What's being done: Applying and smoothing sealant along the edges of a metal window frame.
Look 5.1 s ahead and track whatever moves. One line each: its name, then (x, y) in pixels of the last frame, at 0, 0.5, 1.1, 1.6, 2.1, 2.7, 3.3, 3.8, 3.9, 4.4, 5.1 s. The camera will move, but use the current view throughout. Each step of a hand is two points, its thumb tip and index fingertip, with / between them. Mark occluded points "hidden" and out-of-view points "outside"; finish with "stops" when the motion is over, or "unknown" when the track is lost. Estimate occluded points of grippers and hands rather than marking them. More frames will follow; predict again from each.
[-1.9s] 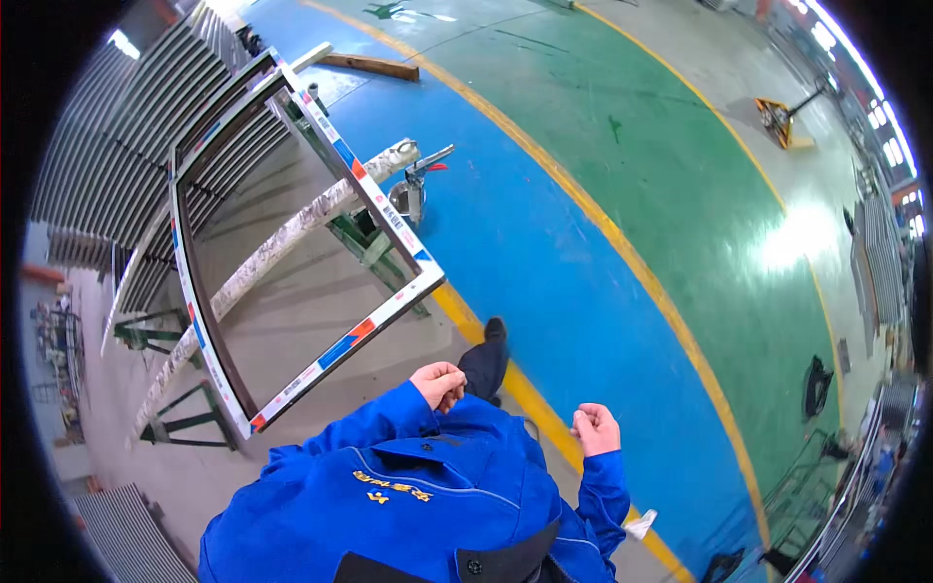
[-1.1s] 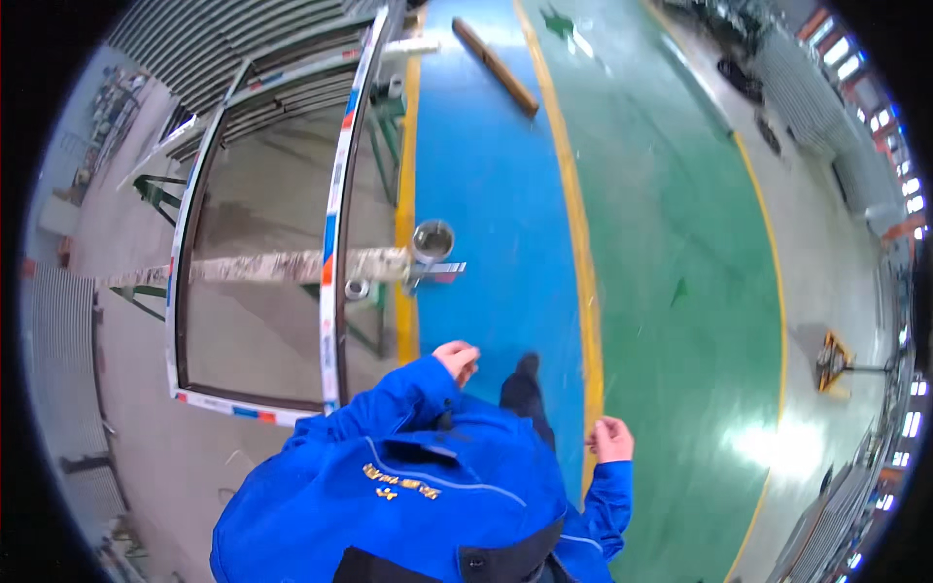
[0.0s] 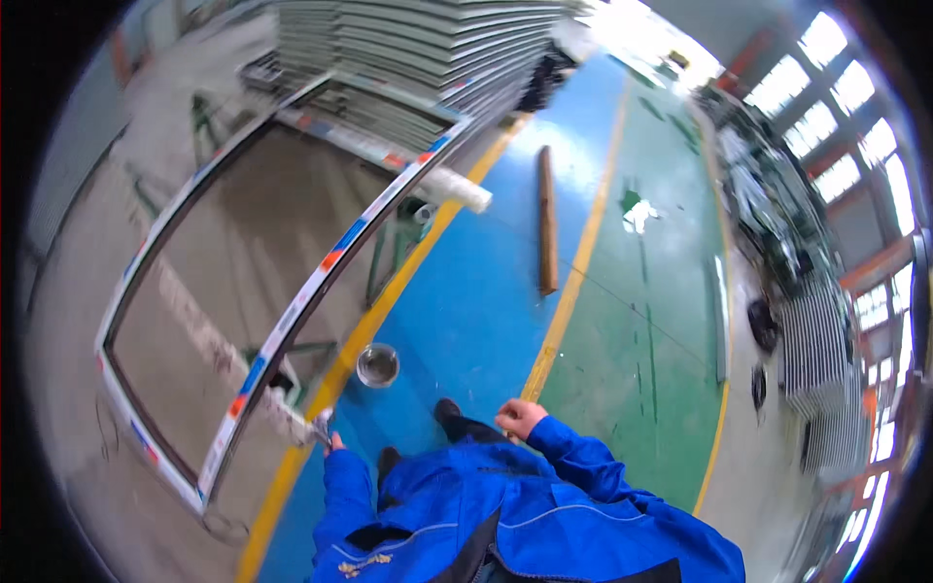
caulking gun with red trigger: (322, 429) (329, 472) (292, 575) (253, 476) (259, 359) (182, 348) (149, 375) (154, 386) stops
left hand: (333, 428)/(337, 427) (356, 472)/(365, 480) (356, 527)/(341, 531) (300, 498)/(299, 483) (253, 371)/(263, 358) (221, 376)/(230, 365) (199, 410)/(212, 403) (202, 423)/(208, 410) stops
right hand: (497, 419)/(503, 415) (481, 401)/(484, 397) (341, 550)/(347, 538) (338, 388)/(328, 407) (369, 288)/(356, 321) (295, 292)/(287, 310) (227, 326)/(228, 341) (220, 331)/(223, 349) stops

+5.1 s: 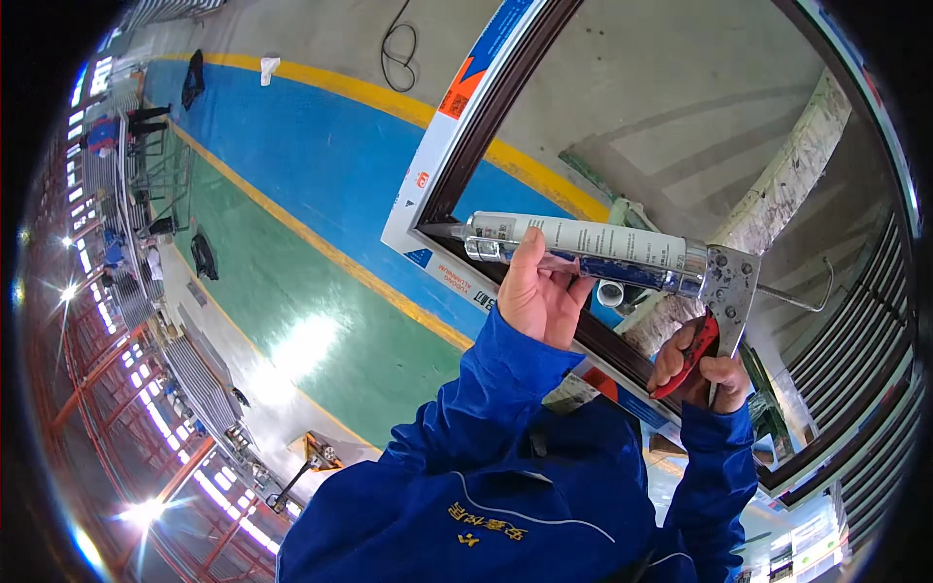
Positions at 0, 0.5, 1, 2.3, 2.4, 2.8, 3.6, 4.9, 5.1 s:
caulking gun with red trigger: (630, 258) (630, 261) (635, 262) (615, 285) (610, 287) (555, 360) (681, 385) (735, 38) (721, 15)
left hand: (527, 233)/(561, 234) (528, 232)/(564, 236) (531, 234)/(571, 230) (493, 244)/(548, 217) (487, 246)/(543, 217) (479, 268)/(540, 258) (480, 377)/(523, 347) (307, 242)/(316, 240) (317, 233)/(325, 233)
right hand: (711, 368)/(687, 338) (708, 375)/(688, 344) (713, 377)/(692, 346) (685, 440)/(679, 394) (678, 447)/(675, 400) (583, 494)/(597, 467) (601, 479)/(635, 439) (688, 97)/(696, 75) (676, 76)/(682, 55)

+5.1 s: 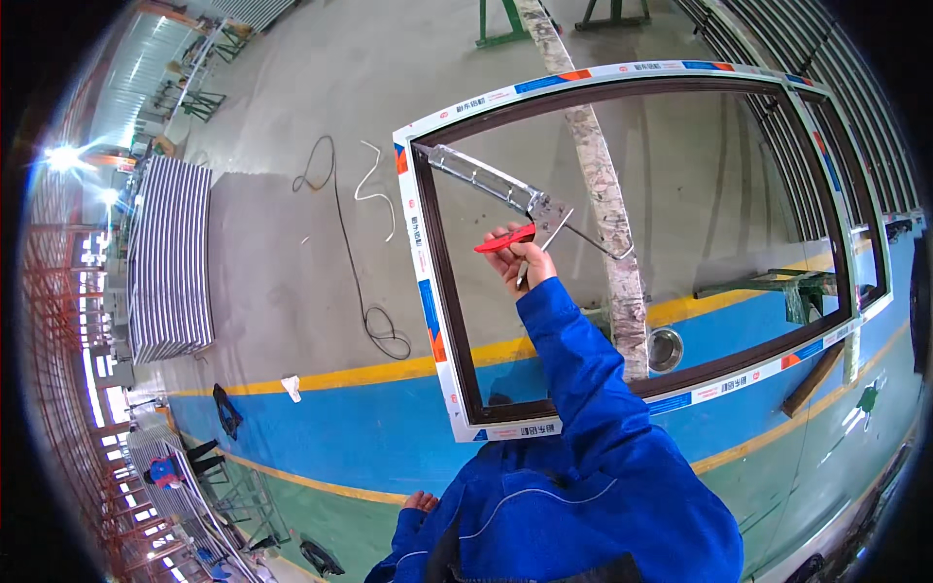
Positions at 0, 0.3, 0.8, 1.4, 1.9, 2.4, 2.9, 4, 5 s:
caulking gun with red trigger: (501, 185) (505, 186) (512, 187) (509, 187) (515, 187) (512, 182) (511, 172) (487, 110) (533, 460)
left hand: (419, 480)/(425, 479) (425, 485)/(433, 483) (428, 488)/(433, 488) (432, 489)/(432, 488) (431, 484)/(432, 483) (430, 482)/(431, 481) (430, 482)/(431, 481) (442, 488)/(444, 485) (508, 501)/(486, 470)
right hand: (516, 246)/(512, 226) (522, 241)/(516, 231) (533, 234)/(523, 234) (528, 235)/(519, 236) (532, 236)/(522, 236) (530, 229)/(521, 232) (526, 223)/(517, 232) (487, 151)/(491, 141) (559, 509)/(565, 497)

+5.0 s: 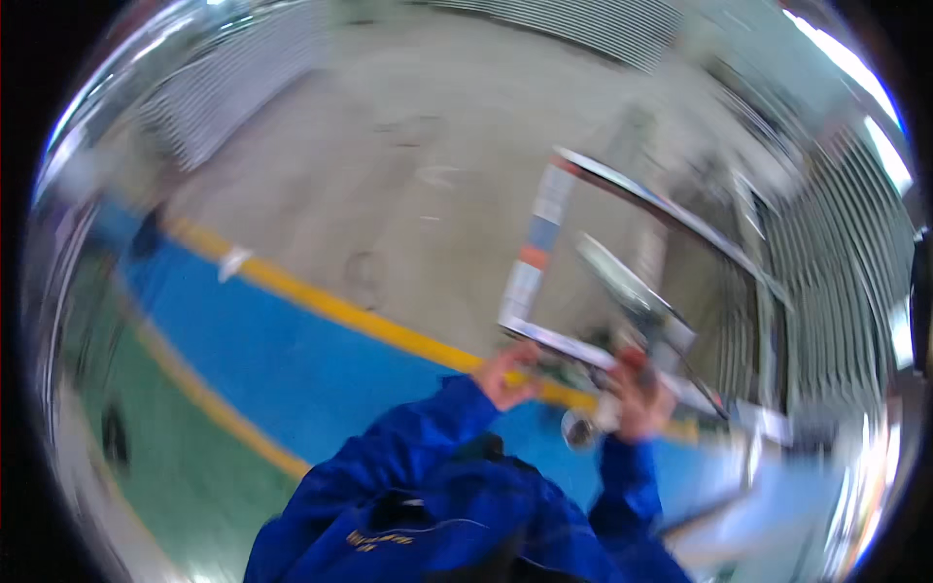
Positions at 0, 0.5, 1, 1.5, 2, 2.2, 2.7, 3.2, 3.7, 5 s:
caulking gun with red trigger: (636, 299) (671, 408) (713, 472) (736, 420) (724, 382) stops
left hand: (533, 390)/(532, 349) (640, 459)/(635, 437) (675, 506)/(678, 498) (717, 451)/(713, 433) (714, 387)/(709, 385) (711, 380)/(708, 379) (709, 368)/(706, 375) stops
right hand: (616, 370)/(631, 352) (633, 486)/(666, 459) (737, 476)/(724, 460) (758, 418)/(748, 415) (737, 388)/(730, 390) stops

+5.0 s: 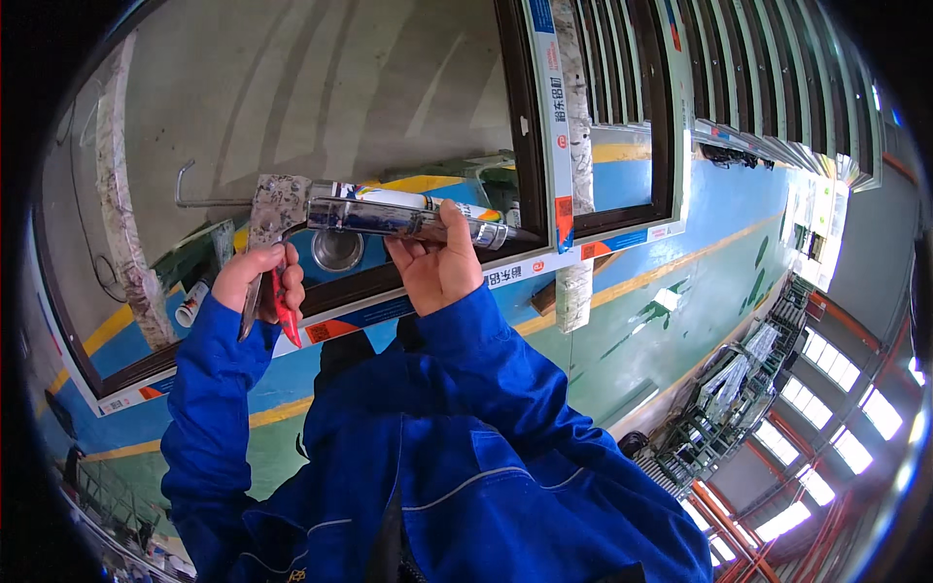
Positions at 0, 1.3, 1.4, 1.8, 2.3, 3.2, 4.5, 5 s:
caulking gun with red trigger: (364, 211) (364, 208) (365, 208) (363, 212) (374, 217) (392, 233) (446, 251) (311, 305)
left hand: (275, 245)/(291, 255) (276, 258)/(289, 265) (278, 258)/(290, 265) (274, 269)/(288, 276) (284, 294)/(298, 296) (310, 336)/(317, 331) (370, 391)/(364, 365) (272, 451)/(259, 380)
right hand: (453, 205)/(428, 205) (459, 205)/(425, 203) (460, 205)/(426, 202) (464, 206)/(428, 202) (479, 216)/(435, 206) (495, 227)/(446, 205) (528, 254)/(477, 205) (438, 262)/(381, 233)

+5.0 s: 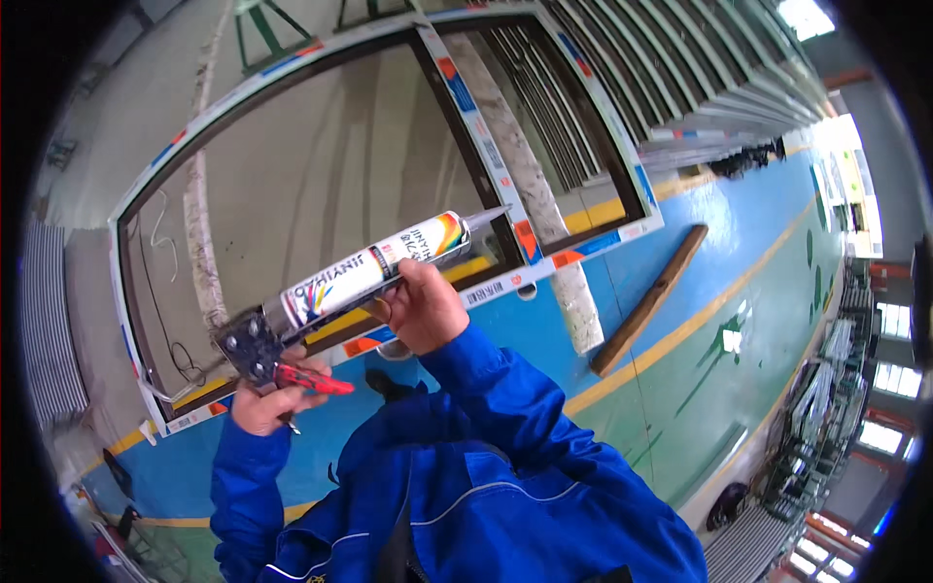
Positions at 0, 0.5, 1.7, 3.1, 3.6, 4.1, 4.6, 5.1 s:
caulking gun with red trigger: (332, 293) (265, 175) (360, 120) (355, 124) (349, 121) (346, 124) (344, 114) (336, 104)
left hand: (295, 395)/(299, 354) (281, 261)/(281, 228) (369, 150)/(374, 142) (362, 150)/(369, 152) (355, 150)/(364, 153) (354, 154)/(360, 157) (352, 145)/(361, 147) (346, 136)/(356, 141)
right hand: (407, 263)/(375, 255) (439, 173)/(445, 154) (476, 142)/(501, 109) stops

